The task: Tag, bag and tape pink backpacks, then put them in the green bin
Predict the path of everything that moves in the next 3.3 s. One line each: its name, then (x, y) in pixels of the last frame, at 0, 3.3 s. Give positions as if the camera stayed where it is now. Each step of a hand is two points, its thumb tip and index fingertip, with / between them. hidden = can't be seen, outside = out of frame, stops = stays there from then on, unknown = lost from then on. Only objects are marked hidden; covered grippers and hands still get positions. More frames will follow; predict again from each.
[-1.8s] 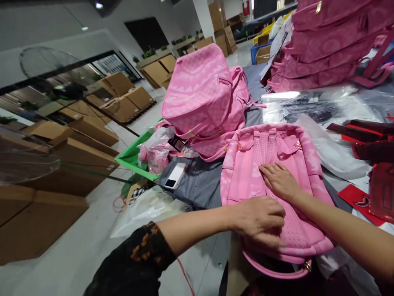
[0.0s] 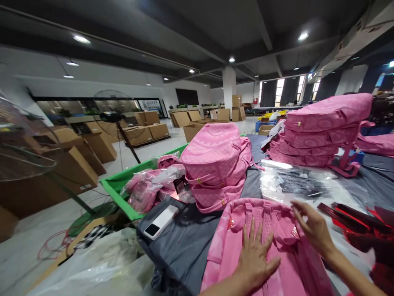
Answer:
pink backpack: (268, 259) (262, 277)
clear plastic bag: (308, 187) (289, 223)
left hand: (280, 258)/(275, 230) (224, 205)/(225, 208)

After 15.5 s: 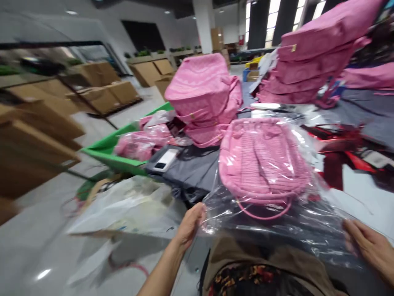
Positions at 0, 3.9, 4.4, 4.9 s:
clear plastic bag: (268, 185) (263, 171) (274, 171) (269, 170)
left hand: (206, 206)/(206, 214) (254, 192)/(244, 200) (253, 194)/(246, 202) (253, 193)/(249, 201)

